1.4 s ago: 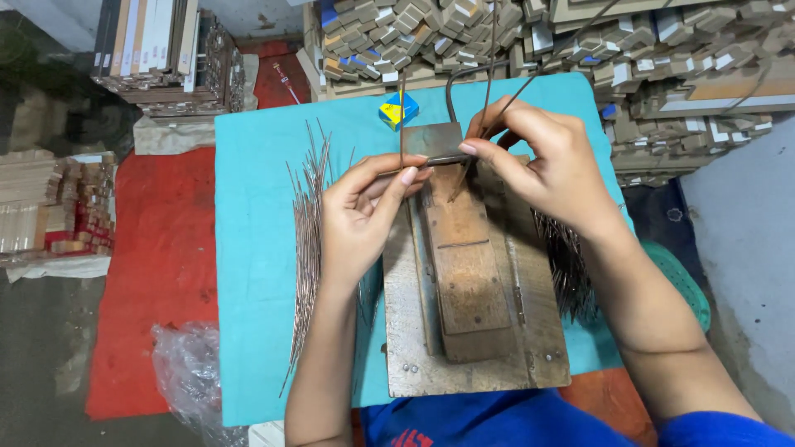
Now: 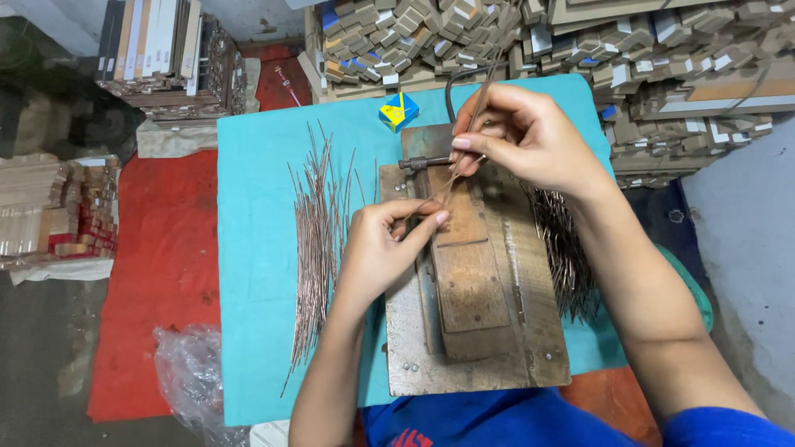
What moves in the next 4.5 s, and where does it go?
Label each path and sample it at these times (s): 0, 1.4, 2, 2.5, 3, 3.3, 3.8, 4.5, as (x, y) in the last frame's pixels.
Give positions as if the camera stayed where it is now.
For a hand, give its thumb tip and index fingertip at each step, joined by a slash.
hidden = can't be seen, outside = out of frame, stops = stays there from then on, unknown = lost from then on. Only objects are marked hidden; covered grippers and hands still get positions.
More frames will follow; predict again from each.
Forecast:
thin copper wire for bending: (477, 112) (440, 112) (437, 131) (456, 222) stops
curved metal lever handle: (457, 77) (457, 77) (457, 77) (457, 106) (494, 86) (559, 141) (555, 124) (456, 110)
thin copper wire: hidden (447, 250) (452, 248) (457, 246) (460, 248) (465, 258) (468, 265) (463, 260)
left hand: (445, 216)/(447, 215) (437, 239)/(452, 207) (437, 239)/(458, 206) (439, 240)/(459, 209) (441, 245)/(458, 202) (441, 246)/(459, 214) (434, 250)/(461, 224) (435, 257)/(450, 229)
right hand: (455, 142)/(460, 133) (433, 128)/(435, 124) (441, 93)/(433, 109) (427, 83)/(440, 110) outside (566, 276)/(566, 254) (555, 229)/(565, 225) (430, 100)/(446, 95)

